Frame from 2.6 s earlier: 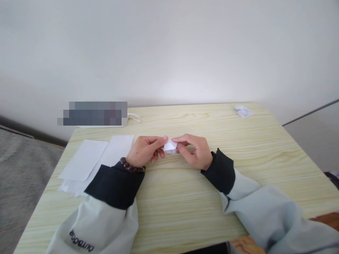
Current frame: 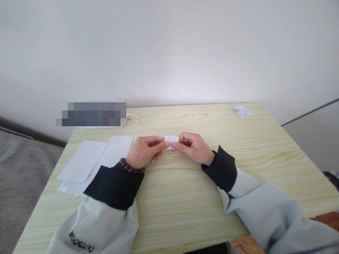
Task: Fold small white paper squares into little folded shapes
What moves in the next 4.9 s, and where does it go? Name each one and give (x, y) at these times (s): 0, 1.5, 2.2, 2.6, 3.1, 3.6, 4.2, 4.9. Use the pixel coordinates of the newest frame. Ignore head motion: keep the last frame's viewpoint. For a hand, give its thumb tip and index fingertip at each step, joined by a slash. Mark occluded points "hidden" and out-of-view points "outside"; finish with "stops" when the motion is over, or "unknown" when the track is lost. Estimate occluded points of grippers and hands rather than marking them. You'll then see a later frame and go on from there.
small folded white paper: (172, 141) (174, 138) (173, 140) (174, 141) (171, 143) (171, 144) (169, 148) (168, 142)
left hand: (171, 144)/(169, 147) (169, 142)/(170, 139) (169, 144)/(169, 141) (169, 141)/(167, 146) (168, 141)/(167, 144) (169, 141)/(166, 143) (169, 141)/(168, 142) (171, 146)/(169, 147)
right hand: (172, 146)/(180, 149) (173, 141)/(174, 143) (173, 143)/(172, 141) (172, 143)/(172, 142) (171, 146)/(171, 145) (172, 143)/(172, 147) (172, 146)/(171, 151) (173, 142)/(174, 146)

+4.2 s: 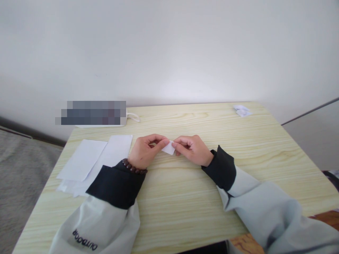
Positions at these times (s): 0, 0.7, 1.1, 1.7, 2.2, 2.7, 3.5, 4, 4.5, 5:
small folded white paper: (169, 147) (169, 141) (169, 139) (171, 141) (169, 140) (169, 143) (171, 143) (172, 144) (168, 141) (168, 139)
left hand: (170, 140)/(168, 142) (172, 145)/(169, 147) (172, 144)/(168, 145) (171, 143)/(169, 142) (173, 146)/(170, 143) (173, 150)/(171, 149) (174, 148)/(172, 150) (169, 142)/(169, 144) (171, 144)/(169, 143) (173, 145)/(169, 140)
right hand: (173, 145)/(172, 151) (174, 141)/(174, 145) (174, 140)/(174, 145) (176, 139)/(175, 143) (175, 140)/(175, 143) (175, 143)/(174, 146) (175, 141)/(174, 143) (175, 140)/(173, 141) (173, 143)/(176, 148) (174, 140)/(175, 147)

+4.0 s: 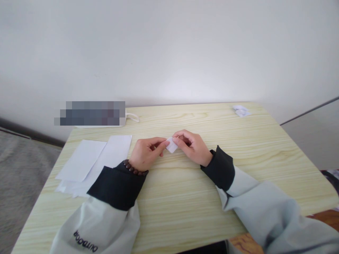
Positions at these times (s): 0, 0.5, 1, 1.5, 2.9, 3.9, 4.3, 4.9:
small folded white paper: (172, 145) (168, 141) (167, 140) (168, 139) (169, 141) (171, 137) stops
left hand: (169, 142)/(169, 144) (171, 145)/(169, 143) (173, 146)/(169, 140) (171, 143)/(168, 140) (169, 140)/(167, 136) (168, 143)/(168, 138) stops
right hand: (174, 140)/(173, 141) (173, 143)/(176, 148) (174, 141)/(175, 147) (175, 140)/(176, 145) (174, 143)/(175, 148) (178, 137)/(177, 142) (179, 138)/(174, 136) (176, 141)/(172, 136)

